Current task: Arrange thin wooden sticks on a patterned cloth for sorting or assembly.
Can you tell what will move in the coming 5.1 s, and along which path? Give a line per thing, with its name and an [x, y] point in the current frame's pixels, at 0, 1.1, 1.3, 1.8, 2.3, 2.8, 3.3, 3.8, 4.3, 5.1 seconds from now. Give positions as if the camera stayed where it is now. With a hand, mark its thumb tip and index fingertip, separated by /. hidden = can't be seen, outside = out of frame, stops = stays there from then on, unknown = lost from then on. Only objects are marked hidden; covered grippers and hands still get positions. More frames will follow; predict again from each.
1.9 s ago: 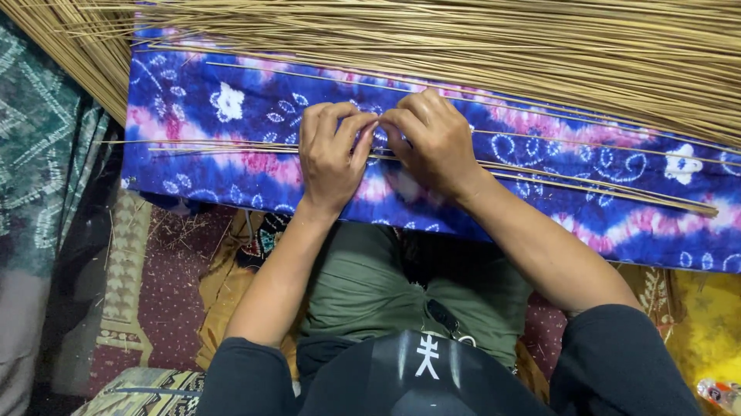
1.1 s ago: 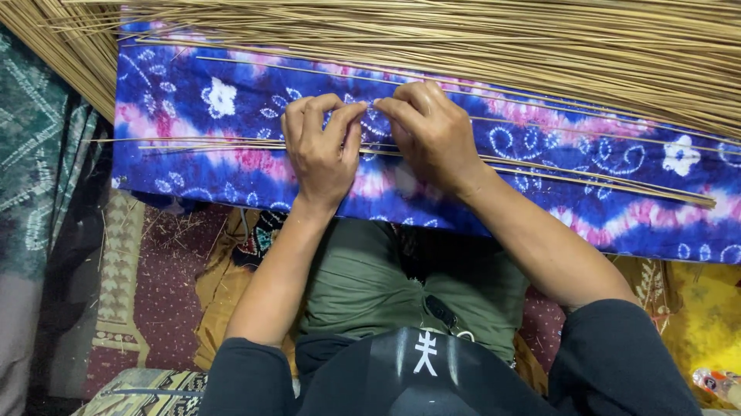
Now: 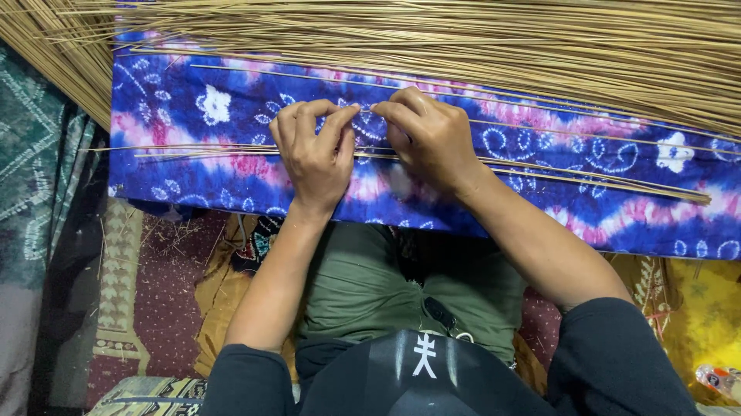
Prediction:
thin wooden stick: [549, 131] [548, 132] [544, 137] [537, 136] [536, 134] [525, 127] [516, 120] [506, 124] [498, 127] [484, 125]
left hand: [343, 119]/[356, 110] [344, 119]/[356, 105] [357, 122]/[367, 111] [359, 121]/[368, 107] [360, 123]/[369, 111] [348, 121]/[357, 106] [350, 122]/[357, 112] [351, 123]/[360, 111] [354, 123]/[365, 112] [349, 120]/[361, 106]

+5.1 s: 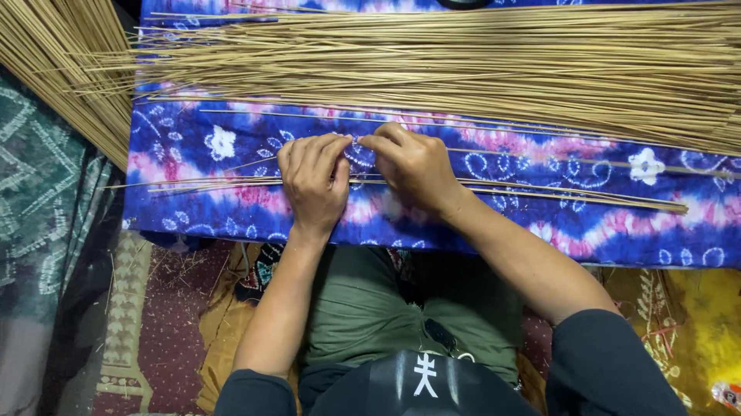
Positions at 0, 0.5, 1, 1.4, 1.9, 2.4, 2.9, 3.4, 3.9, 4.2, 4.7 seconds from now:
thin wooden stick: [461, 150] [447, 142] [436, 144] [427, 142] [417, 145] [404, 144] [393, 143] [384, 142] [375, 144] [366, 144] [358, 145]

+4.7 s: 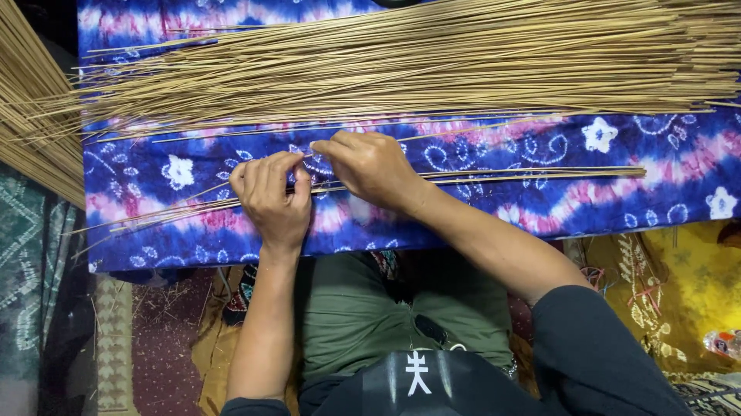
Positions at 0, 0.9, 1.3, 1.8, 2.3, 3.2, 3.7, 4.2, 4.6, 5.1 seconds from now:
thin wooden stick: [313, 155] [303, 158] [295, 161] [295, 162] [283, 164] [256, 179] [233, 182] [237, 180] stops
left hand: [297, 163]/[302, 157] [308, 162]/[307, 159] [312, 161]/[308, 156] [312, 162]/[310, 158] [319, 162]/[315, 158] [315, 173]/[327, 162] [314, 171]/[326, 159] [326, 173]/[334, 165] [320, 171]/[330, 161] [316, 170]/[329, 156]
right hand: [332, 156]/[316, 151] [331, 159]/[316, 158] [331, 159]/[314, 157] [330, 157]/[321, 158] [326, 160]/[331, 158] [358, 164]/[341, 160] [357, 165]/[335, 157] [351, 167]/[357, 162] [357, 161]/[344, 157] [363, 155]/[352, 150]

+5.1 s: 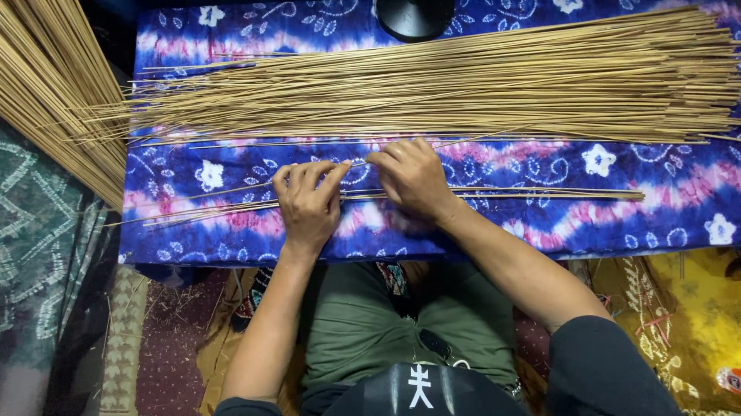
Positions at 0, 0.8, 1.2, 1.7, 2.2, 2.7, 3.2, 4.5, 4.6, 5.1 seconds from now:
left hand: [335, 177]/[348, 164] [333, 174]/[348, 161] [324, 172]/[340, 158] [339, 174]/[350, 162] [320, 169]/[332, 158] [324, 171]/[340, 161] [327, 172]/[343, 162] [324, 170]/[335, 153] [317, 171]/[333, 156] [313, 171]/[330, 158]
right hand: [379, 165]/[369, 160] [379, 166]/[364, 162] [383, 162]/[368, 155] [373, 168]/[392, 170] [384, 158]/[372, 146] [379, 163]/[377, 156] [414, 157]/[428, 153] [489, 148]/[469, 141] [499, 144]/[479, 133] [514, 143]/[496, 137]

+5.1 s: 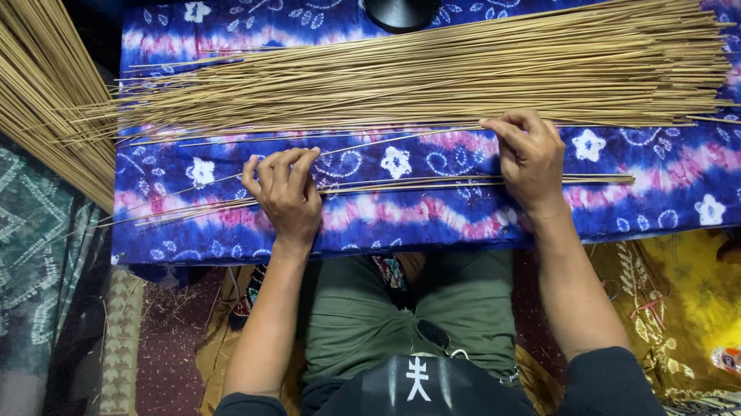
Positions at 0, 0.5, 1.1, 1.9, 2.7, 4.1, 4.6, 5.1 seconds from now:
thin wooden stick: [262, 168] [262, 168] [264, 170] [264, 186] [262, 189] [288, 192] stops
left hand: [301, 165]/[318, 151] [310, 163]/[324, 151] [314, 165]/[325, 157] [382, 182]/[399, 162] [454, 161]/[456, 155] [455, 166]/[462, 158] stops
right hand: [501, 130]/[483, 125] [495, 137]/[491, 138] [497, 140]/[516, 145] [474, 157]/[461, 150] [466, 157]/[469, 155] [478, 148]/[487, 157] stops

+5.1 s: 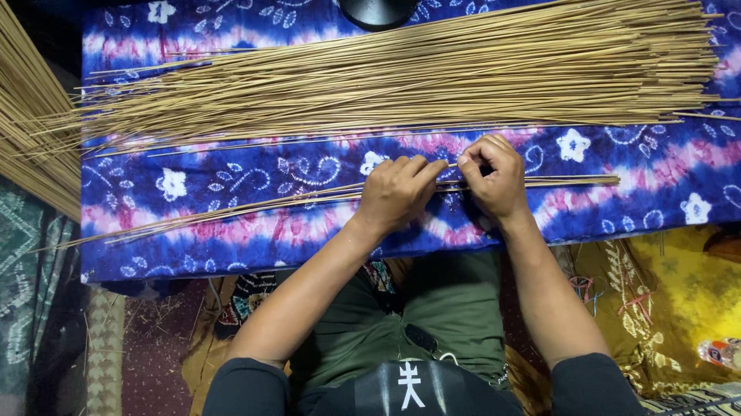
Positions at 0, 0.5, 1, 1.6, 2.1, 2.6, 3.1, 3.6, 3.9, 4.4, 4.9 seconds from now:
thin wooden stick: [255, 205] [251, 205] [245, 192] [243, 189] [271, 198] [286, 196] [303, 191] [315, 184] [336, 174] [353, 173] [362, 173]
left hand: [435, 173]/[443, 164] [430, 167]/[439, 160] [421, 168]/[432, 155] [413, 184]/[425, 171] [402, 186]/[414, 172] [405, 188]/[422, 172] [392, 185]/[415, 170] [369, 183]/[389, 169] [355, 181]/[374, 164] [362, 183]/[379, 164] [362, 183]/[381, 168]
right hand: [459, 154]/[466, 163] [458, 158]/[455, 152] [467, 161]/[463, 147] [464, 176]/[483, 168] [465, 170]/[460, 166] [459, 174]/[446, 170] [443, 175]/[434, 171] [433, 172]/[422, 169] [451, 161]/[437, 159] [434, 167]/[422, 164] [428, 170]/[417, 168]

